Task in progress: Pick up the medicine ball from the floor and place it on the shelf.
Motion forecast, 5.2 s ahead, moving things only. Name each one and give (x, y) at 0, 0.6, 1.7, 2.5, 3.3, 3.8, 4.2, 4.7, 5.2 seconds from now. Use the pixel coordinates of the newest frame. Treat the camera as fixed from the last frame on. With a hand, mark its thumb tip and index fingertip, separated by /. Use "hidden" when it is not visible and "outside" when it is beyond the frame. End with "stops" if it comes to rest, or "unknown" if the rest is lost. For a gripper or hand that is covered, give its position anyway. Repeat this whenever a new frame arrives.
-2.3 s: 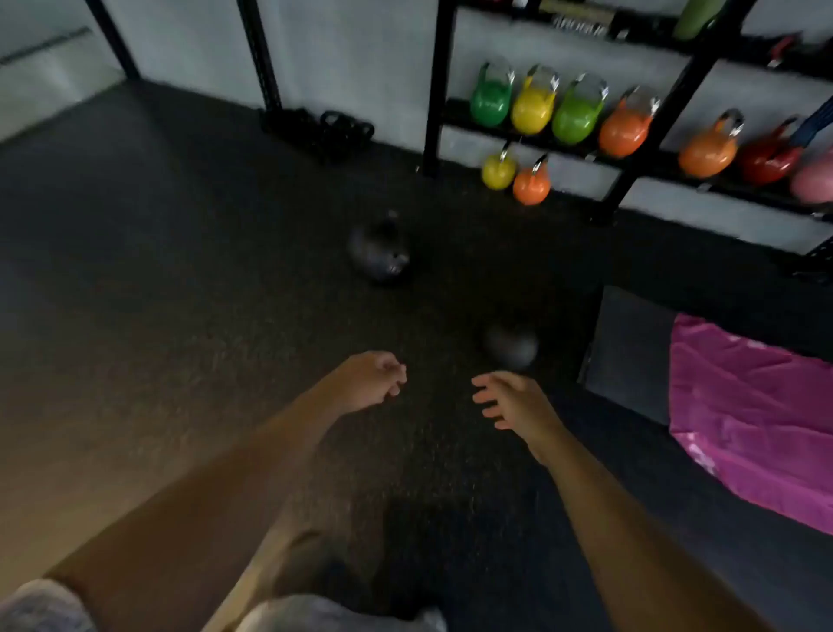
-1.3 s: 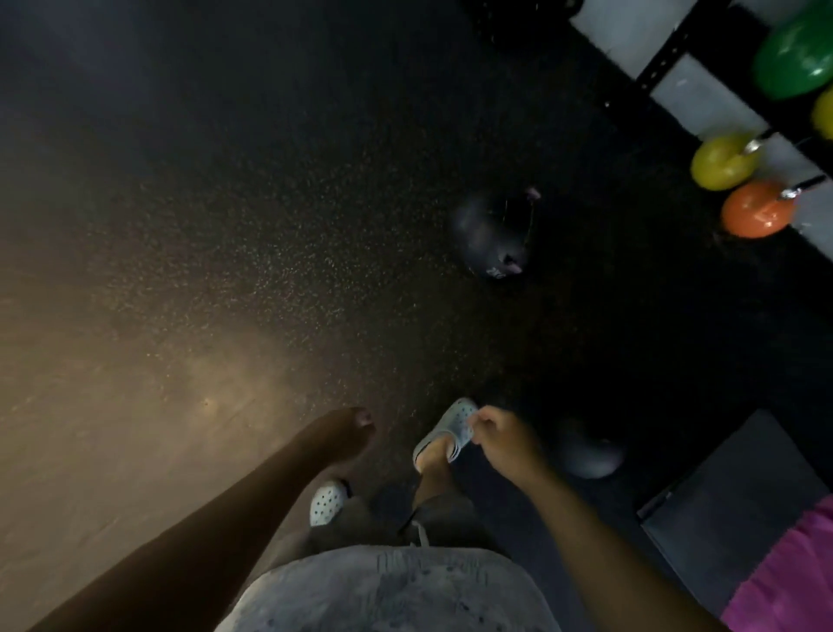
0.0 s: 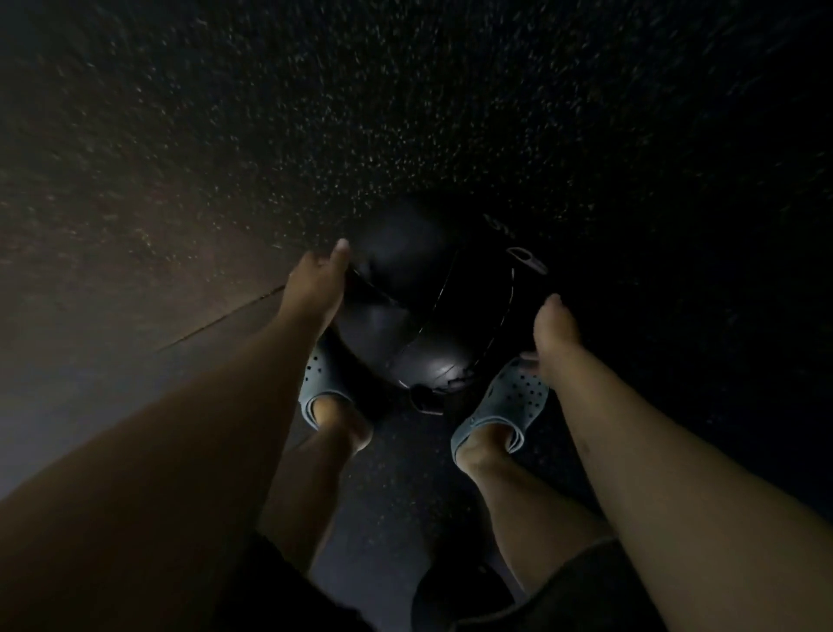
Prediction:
black laced 2 kg medicine ball with purple tabs: (436, 295) (556, 248) hidden hidden hidden hidden hidden hidden hidden
left hand: (348, 232)/(340, 261) (450, 75)/(422, 147) unknown
right hand: (546, 292)/(530, 315) (794, 199)/(701, 206) unknown

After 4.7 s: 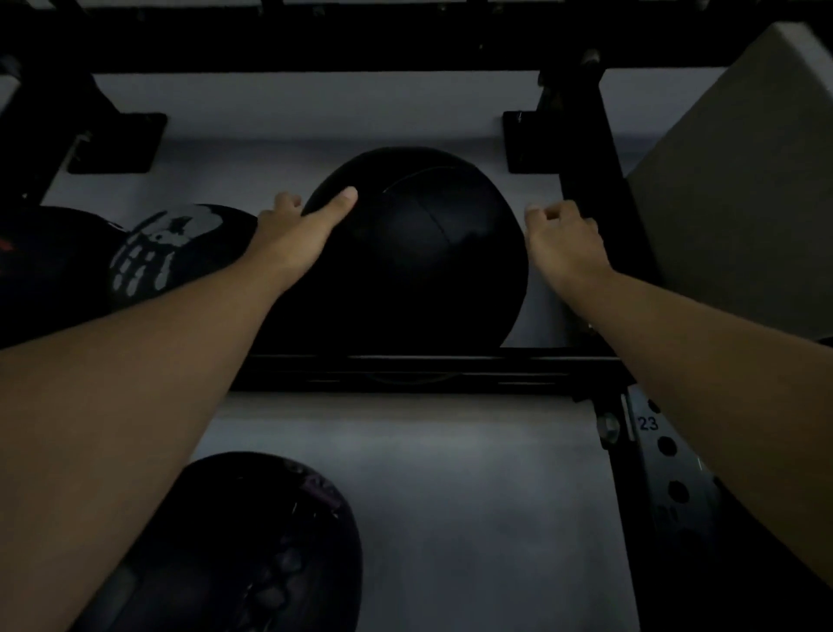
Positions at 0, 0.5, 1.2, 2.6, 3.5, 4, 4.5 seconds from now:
large black stitched medicine ball: (406, 258) (415, 251) (427, 235) (523, 485) (507, 573) (503, 569) (510, 562)
left hand: (351, 184)/(306, 195) (333, 190)/(317, 201) (299, 178)/(308, 200) (275, 415)/(307, 419) (444, 488)/(421, 456) (450, 493)/(413, 455) (510, 552)/(466, 474)
right hand: (533, 209)/(540, 218) (512, 209)/(508, 237) (535, 187)/(527, 206) outside (614, 497)/(602, 466) (607, 500)/(597, 461) (616, 541)/(609, 490)

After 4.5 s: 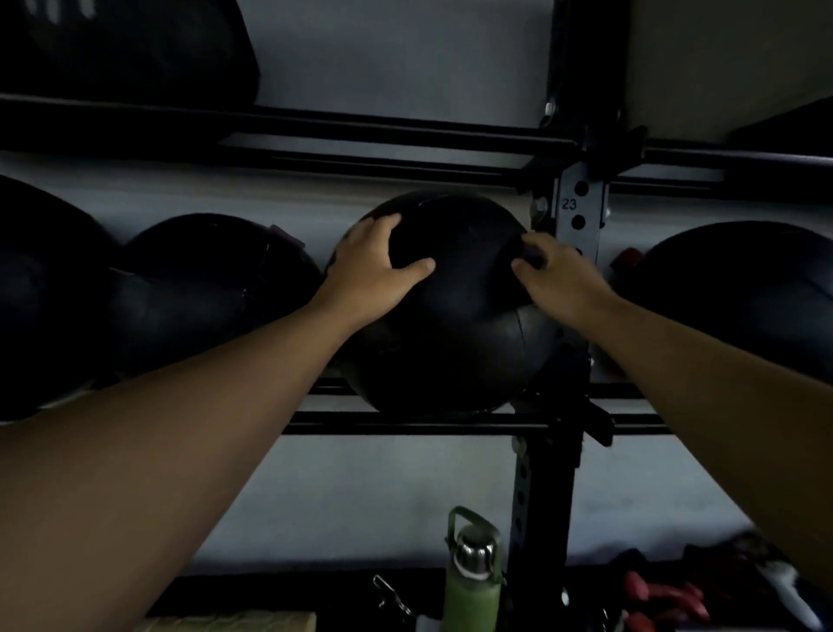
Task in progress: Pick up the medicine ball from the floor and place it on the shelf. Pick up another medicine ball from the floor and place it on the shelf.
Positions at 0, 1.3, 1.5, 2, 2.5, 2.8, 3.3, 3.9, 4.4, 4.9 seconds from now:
large black stitched medicine ball: (445, 304) hidden hidden hidden hidden hidden hidden hidden hidden (392, 224)
small black ribbed rubber medicine ball: hidden hidden hidden hidden hidden hidden hidden hidden (323, 261) outside

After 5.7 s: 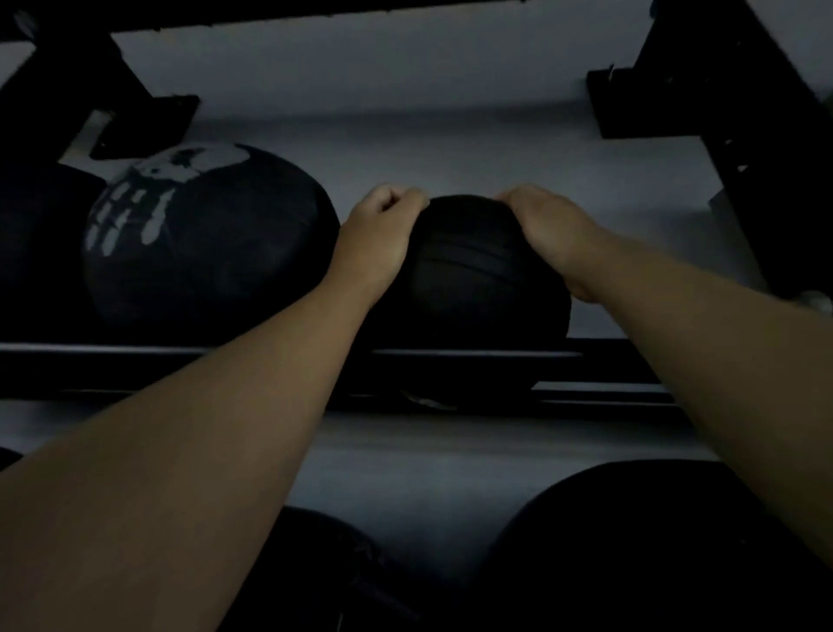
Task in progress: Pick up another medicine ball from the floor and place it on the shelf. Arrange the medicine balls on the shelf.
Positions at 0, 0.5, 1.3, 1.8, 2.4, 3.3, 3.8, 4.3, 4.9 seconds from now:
black laced 2 kg medicine ball with purple tabs: (319, 580) (319, 580) (319, 580) (319, 580) (319, 580) (319, 580) (319, 580) outside outside
large black stitched medicine ball: (651, 560) (651, 560) (651, 560) (651, 560) outside outside hidden hidden hidden
small black ribbed rubber medicine ball: (471, 293) (469, 293) (457, 282) stops
left hand: (424, 195)/(423, 219) (420, 190)/(428, 198) (405, 263)/(407, 245) (390, 303)/(388, 288) outside (753, 522)/(643, 483) outside/(591, 569) outside/(320, 528) (112, 518)/(160, 539)
right hand: (510, 202)/(494, 218) (521, 187)/(506, 205) (479, 224)/(486, 217) (600, 219)/(571, 240) outside outside outside outside/(654, 550) outside/(288, 563)

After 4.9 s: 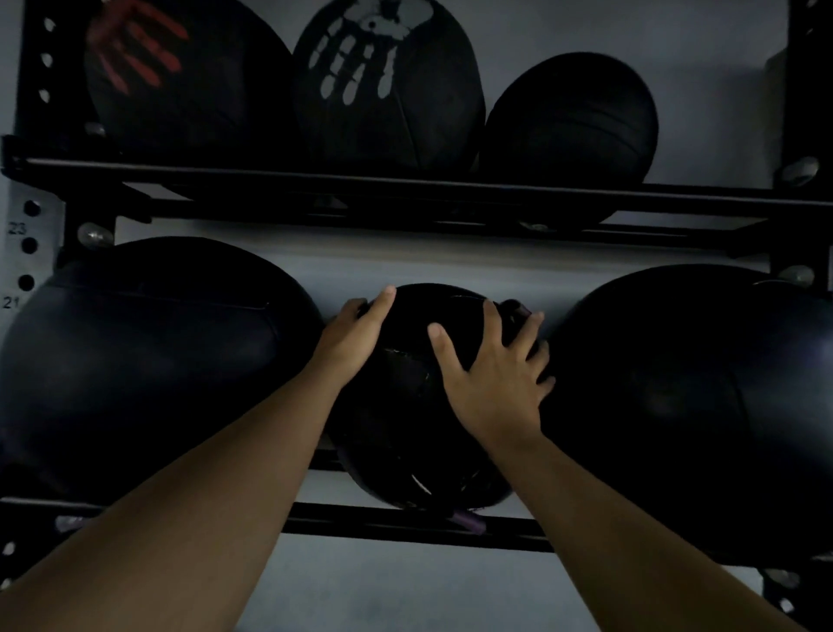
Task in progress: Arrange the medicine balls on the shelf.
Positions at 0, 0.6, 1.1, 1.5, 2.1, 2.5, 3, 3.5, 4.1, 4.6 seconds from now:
black laced 2 kg medicine ball with purple tabs: (432, 397) (430, 399) (428, 402) (443, 402) (428, 396) (432, 397) (436, 399) (440, 394) (443, 400) (451, 386)
left hand: (397, 277)/(379, 302) (391, 305)/(362, 313) (358, 305)/(345, 349) (458, 336)/(409, 292) (395, 290)/(360, 323) (442, 307)/(393, 292) (432, 289)/(412, 293) (417, 283)/(403, 281) (360, 297)/(354, 284) (66, 268)/(56, 250)
right hand: (433, 328)/(485, 303) (446, 311)/(477, 293) (410, 297)/(415, 282) (460, 280)/(460, 294) (457, 292)/(450, 280) (488, 309)/(490, 288) (468, 291)/(472, 285) (449, 332)/(451, 291) (450, 329)/(457, 296) (142, 269)/(212, 247)

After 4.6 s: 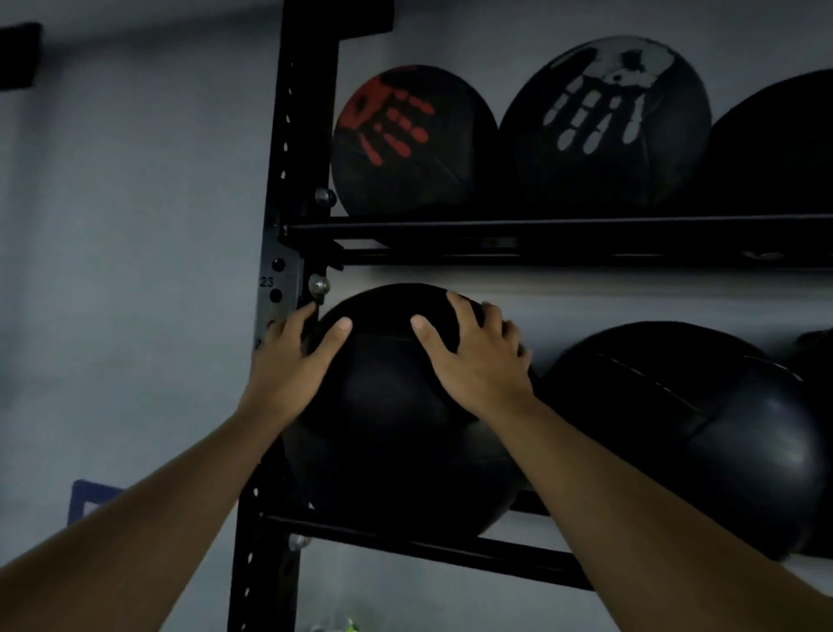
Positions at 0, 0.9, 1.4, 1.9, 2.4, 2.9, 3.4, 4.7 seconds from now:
small black ribbed rubber medicine ball: (781, 156) (781, 156) (781, 156) (795, 160) (770, 165) (778, 166) (801, 137) (801, 137)
left hand: (351, 318)/(321, 301) (406, 288)/(399, 275) (754, 119)/(725, 116) outside/(832, 53) outside/(814, 73) outside/(795, 73) (611, 91)/(571, 63) (384, 116)/(377, 84)
right hand: (418, 318)/(449, 293) (477, 284)/(489, 270) outside outside outside outside (656, 69)/(646, 44) (404, 121)/(416, 75)

